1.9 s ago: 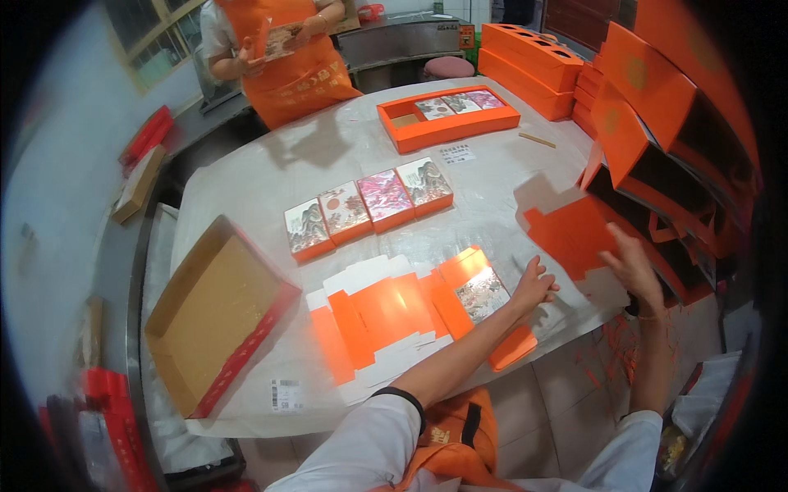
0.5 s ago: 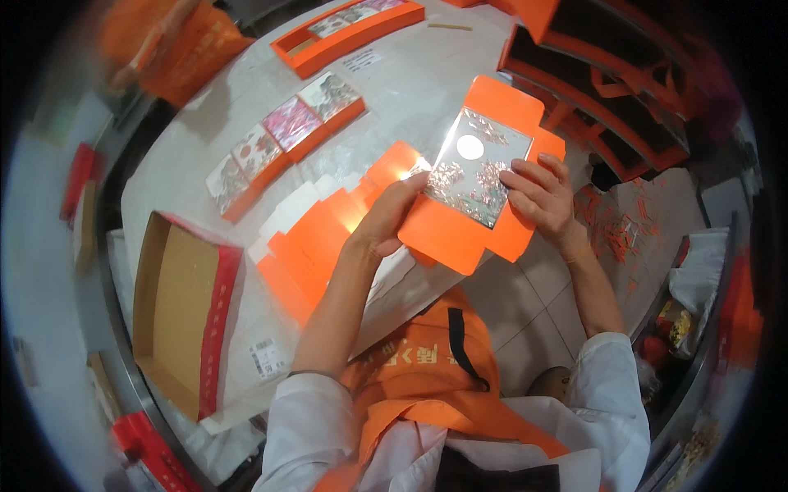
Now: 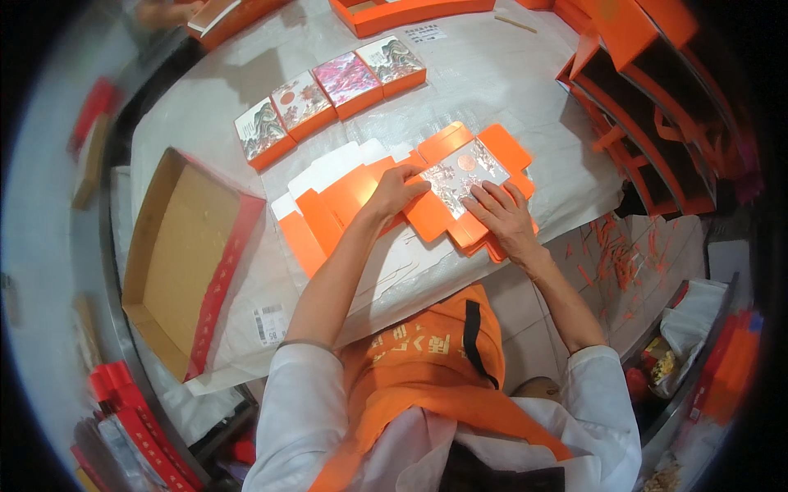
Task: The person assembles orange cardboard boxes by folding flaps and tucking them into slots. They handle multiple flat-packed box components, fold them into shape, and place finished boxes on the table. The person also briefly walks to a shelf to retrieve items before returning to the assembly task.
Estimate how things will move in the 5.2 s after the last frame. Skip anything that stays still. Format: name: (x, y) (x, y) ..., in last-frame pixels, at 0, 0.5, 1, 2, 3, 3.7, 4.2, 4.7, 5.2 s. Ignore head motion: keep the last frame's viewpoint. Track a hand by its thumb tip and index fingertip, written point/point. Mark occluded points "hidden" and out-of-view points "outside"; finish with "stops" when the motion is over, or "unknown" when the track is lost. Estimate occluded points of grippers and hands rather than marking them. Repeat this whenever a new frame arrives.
flat orange box blank with grey mountain picture: (302, 242) (305, 258) (301, 247) (295, 277) (411, 293) (471, 366) (464, 354) stops
left hand: (430, 185)/(429, 175) (306, 227)/(288, 214) (320, 242)/(315, 229) (290, 295)/(301, 271) (369, 275)/(369, 254) (446, 286)/(452, 268) (433, 279)/(434, 271) (438, 291)/(438, 275) (440, 304)/(442, 284)
right hand: (486, 216)/(472, 202) (498, 218)/(470, 198) (401, 236)/(391, 210) (362, 264)/(357, 247) (458, 313)/(448, 292) (455, 370)/(462, 354) (448, 358)/(451, 342) (449, 360)/(451, 346) (451, 363)/(452, 349)

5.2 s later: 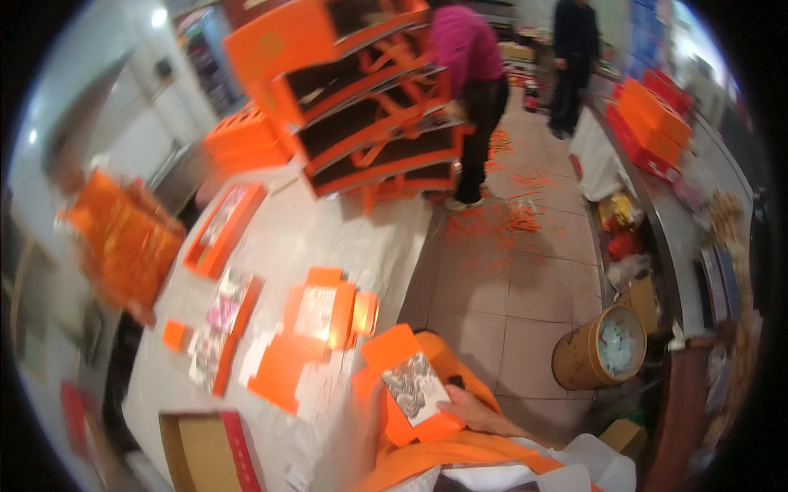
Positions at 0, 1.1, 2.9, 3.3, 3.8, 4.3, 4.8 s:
flat orange box blank with grey mountain picture: (414, 389) (307, 452) stops
stack of flat orange box blanks with pink picture: (278, 375) (278, 375) (284, 410) (280, 384) (297, 393) (310, 385) (292, 397)
flat orange box blank with pink picture: hidden (305, 340) (343, 325) (362, 327) (372, 277) (385, 279) (416, 273)
left hand: (380, 379)/(374, 369) (316, 404)/(291, 404) (291, 424)/(288, 415) (297, 401)/(292, 393) (297, 403)/(291, 391) (313, 393)/(311, 387) (301, 404)/(287, 399)
right hand: (436, 403)/(432, 397) (386, 361)/(376, 345) (358, 306)/(349, 301) (376, 314)/(368, 301) (393, 289)/(387, 271) (406, 268)/(397, 256) (441, 262)/(435, 251)

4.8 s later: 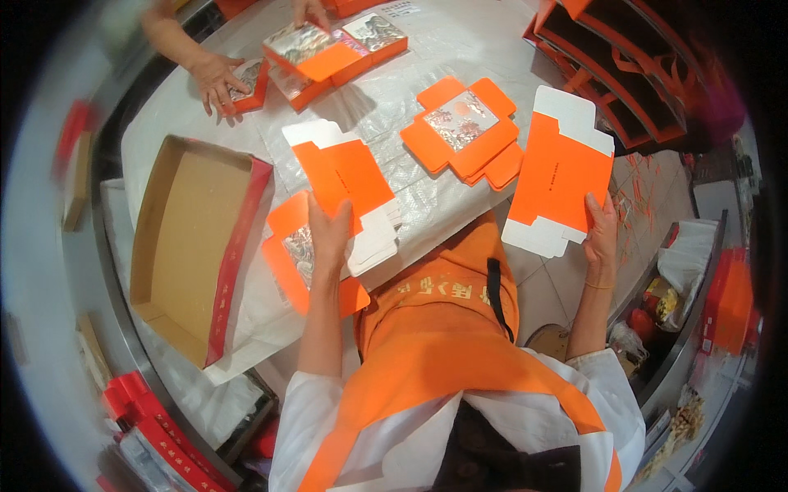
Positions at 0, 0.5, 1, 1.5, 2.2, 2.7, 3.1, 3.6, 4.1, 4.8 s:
stack of flat orange box blanks with pink picture: (345, 187) (408, 138) (434, 192) (445, 185) (519, 155) (408, 201) (479, 122) (477, 114) (474, 116) (467, 120)
flat orange box blank with pink picture: (560, 175) (568, 163) (554, 102) (542, 83) (530, 93) (530, 93) (530, 93) (525, 90) (515, 95) (513, 93)
left hand: (346, 200)/(333, 184) (375, 202)/(382, 172) (404, 206)/(421, 193) (414, 203)/(424, 196) (462, 183)/(445, 154) (377, 210)/(375, 192) (477, 149)/(470, 147) (472, 148)/(473, 166) (470, 164)/(465, 176) (484, 166)/(477, 138)
right hand: (592, 193)/(590, 177) (593, 179)/(591, 166) (564, 126)/(560, 123) (569, 94)/(564, 79) (529, 180)/(529, 161) (436, 206)/(432, 187) (513, 123)/(517, 107) (528, 112)/(542, 92) (545, 114)/(557, 106) (525, 104)/(545, 91)

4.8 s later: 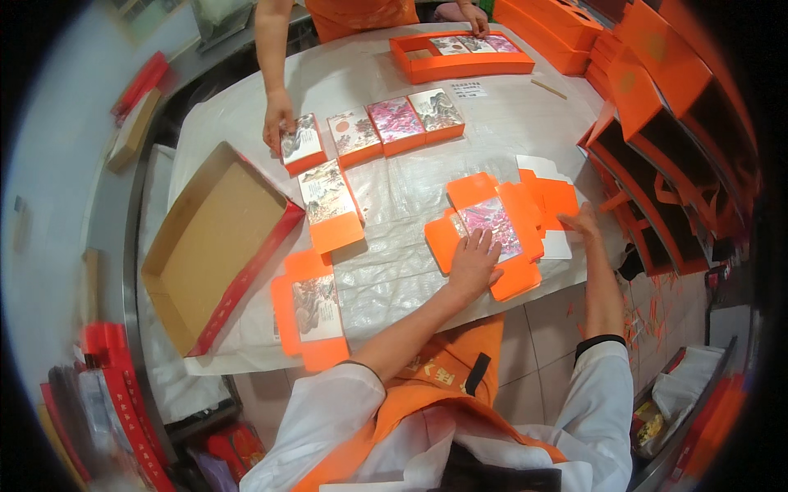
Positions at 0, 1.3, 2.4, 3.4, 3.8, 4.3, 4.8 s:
flat orange box blank with pink picture: (549, 203) (484, 307) (429, 298) (496, 319) (495, 330) (483, 319) (433, 277)
left hand: (497, 272)/(498, 244) (461, 328)/(466, 302) (400, 312)/(397, 289) (445, 330)/(456, 316) (445, 334)/(456, 329) (433, 333)/(441, 337) (391, 311)/(403, 312)
right hand: (558, 215)/(581, 204) (513, 323)/(526, 295) (445, 317)/(448, 284) (536, 312)/(531, 295) (536, 324)/(528, 305) (526, 308)/(518, 289) (448, 284)/(448, 264)

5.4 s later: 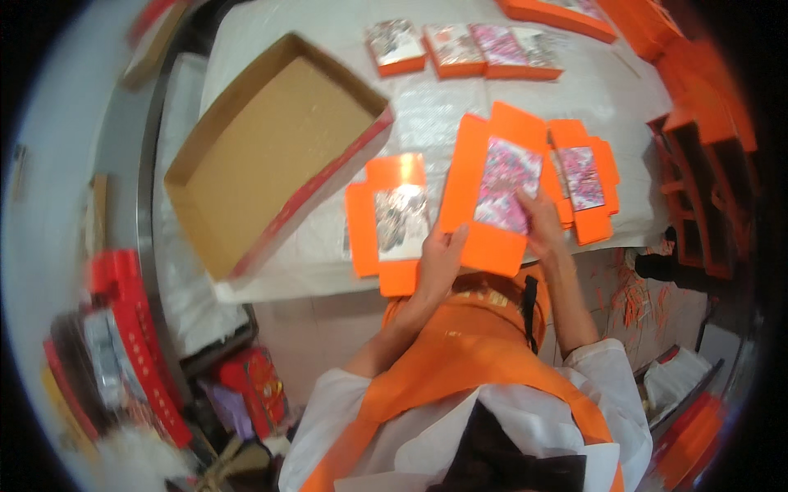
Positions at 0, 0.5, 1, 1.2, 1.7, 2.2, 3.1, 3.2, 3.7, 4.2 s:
flat orange box blank with pink picture: (506, 186) (488, 184) stops
orange box with open white flap: outside outside outside outside outside (490, 95) (480, 103) stops
orange box with grey landscape picture: (538, 52) (538, 52) (538, 52) (538, 52) (538, 52) (538, 52) (539, 67) (547, 69) (572, 82) (538, 183)
left hand: (461, 226)/(464, 216) (388, 245)/(356, 224) (385, 249)/(360, 230) (377, 243)/(357, 235) (371, 244)/(354, 238) (396, 233)/(387, 216) (408, 234)/(408, 225) (408, 232)/(408, 223) (485, 207)/(474, 177) (509, 244)/(512, 168)
right hand: (519, 187)/(515, 175) (517, 128)/(522, 99) outside outside outside (532, 132)/(520, 93) (521, 49)/(518, 42) (525, 48)/(532, 42) (590, 57)/(572, 59) (553, 139)/(524, 137)

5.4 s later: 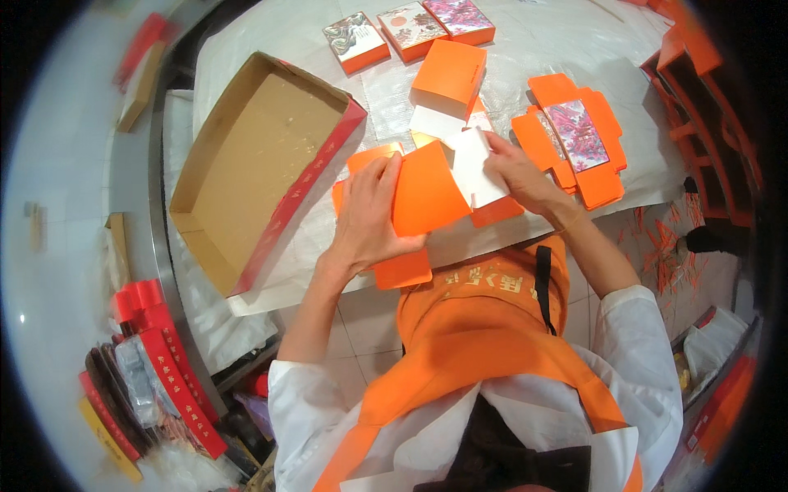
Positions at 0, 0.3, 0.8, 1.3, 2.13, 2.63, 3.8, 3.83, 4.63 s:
orange box with open white flap: (449, 79) (449, 79) (449, 79) (449, 79) (490, 51) hidden hidden hidden hidden
orange box with grey landscape picture: (416, 192) (389, 158) (387, 132) (386, 204) (392, 227) (377, 221) (465, 169) (467, 169) (486, 171)
yellow wrapped pastry: hidden hidden (435, 146) (445, 127) (484, 84) hidden hidden hidden hidden
left hand: (419, 230)/(403, 157) (381, 197)/(401, 121) (355, 183)/(394, 89) (397, 231)/(362, 189) (467, 72)/(465, 79) (344, 205)/(335, 195) (449, 208)/(399, 170) (449, 209)/(400, 171) (425, 247)/(411, 214)
right hand: (485, 165)/(468, 136) (445, 161)/(431, 164) (451, 141)/(431, 142) (465, 137)/(456, 112) (492, 85)/(484, 53) (460, 119)/(455, 98) (508, 160)/(505, 143) (510, 161)/(507, 143) (528, 157)/(515, 150)

